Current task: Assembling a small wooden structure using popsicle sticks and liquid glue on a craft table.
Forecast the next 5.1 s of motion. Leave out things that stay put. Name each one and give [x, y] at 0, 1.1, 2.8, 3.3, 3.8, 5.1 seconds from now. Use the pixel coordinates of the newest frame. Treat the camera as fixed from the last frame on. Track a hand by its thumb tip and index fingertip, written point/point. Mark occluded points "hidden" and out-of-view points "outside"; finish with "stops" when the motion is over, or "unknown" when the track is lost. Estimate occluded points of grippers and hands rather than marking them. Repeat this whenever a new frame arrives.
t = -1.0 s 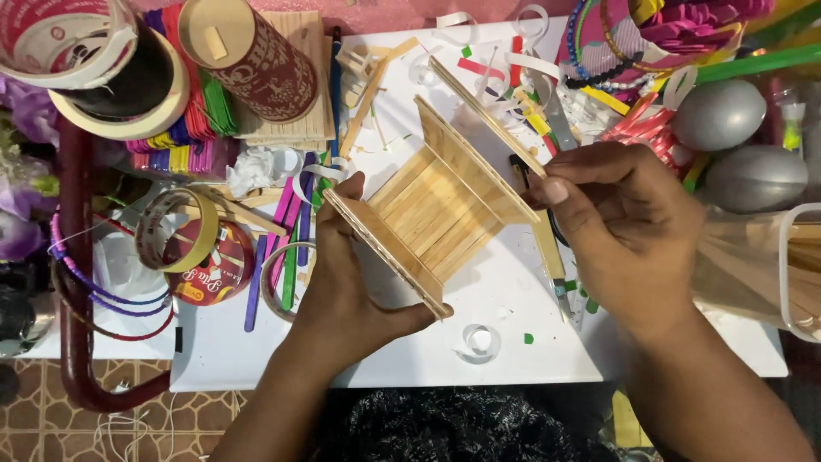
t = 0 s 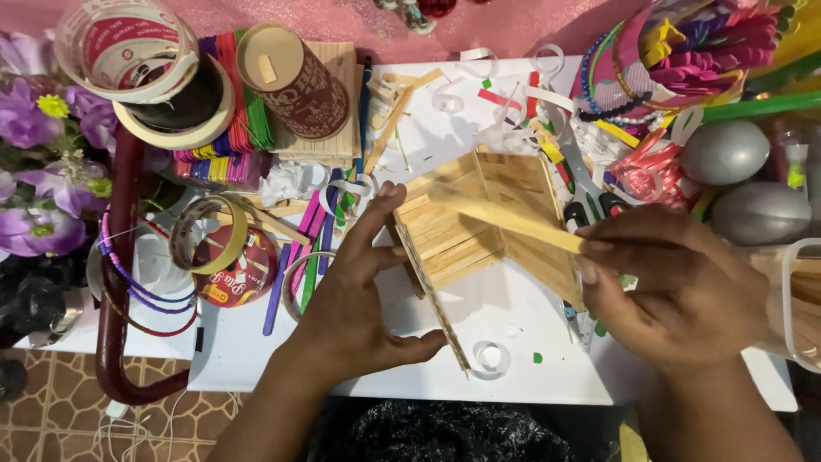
U-shaped popsicle stick structure: [468, 234] [457, 228] [447, 241] [459, 248] [458, 248] [459, 219]
pair of plain popsicle sticks: [511, 221] [600, 176] [594, 164] [539, 267] [490, 288] [604, 191]
left hand: [448, 340]/[414, 251] [442, 335]/[406, 251] [415, 334]/[349, 192] [408, 301]/[356, 184] [413, 303]/[358, 184] [396, 279]/[397, 196]
right hand: [580, 262]/[598, 253] [637, 220]/[667, 205] [641, 191]/[642, 173] [633, 329]/[628, 305] [577, 341]/[570, 317] [710, 243]/[718, 232]

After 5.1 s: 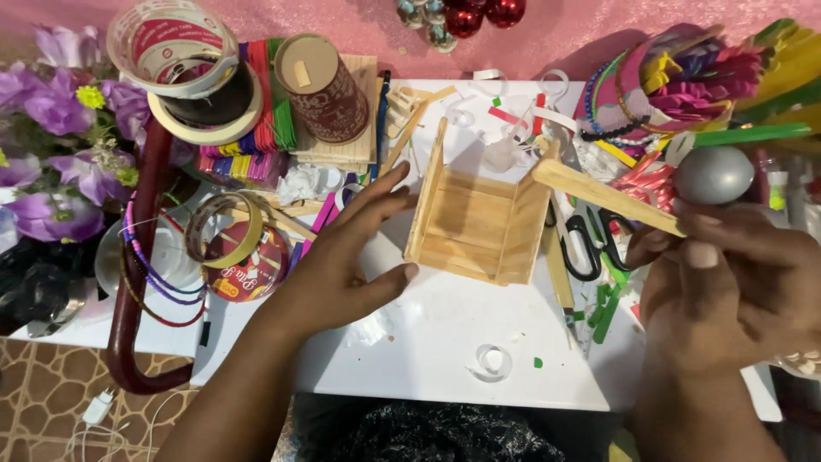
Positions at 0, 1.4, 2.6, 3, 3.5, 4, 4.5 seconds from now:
U-shaped popsicle stick structure: [475, 221] [430, 232] [429, 226] stops
pair of plain popsicle sticks: [611, 199] [454, 263] [466, 241] [463, 242] [456, 240] [442, 256] [443, 264]
left hand: [415, 273]/[420, 196] [427, 294]/[425, 254] [402, 249]/[399, 234] [388, 255]/[388, 248] [382, 254]/[384, 236] [375, 257]/[388, 240] [381, 271]/[379, 255]
right hand: [707, 246]/[713, 238] [530, 261]/[512, 254] [555, 257]/[545, 241] [556, 243]/[547, 228] [540, 243]/[535, 233] [526, 266]/[516, 251] [528, 271]/[514, 257]

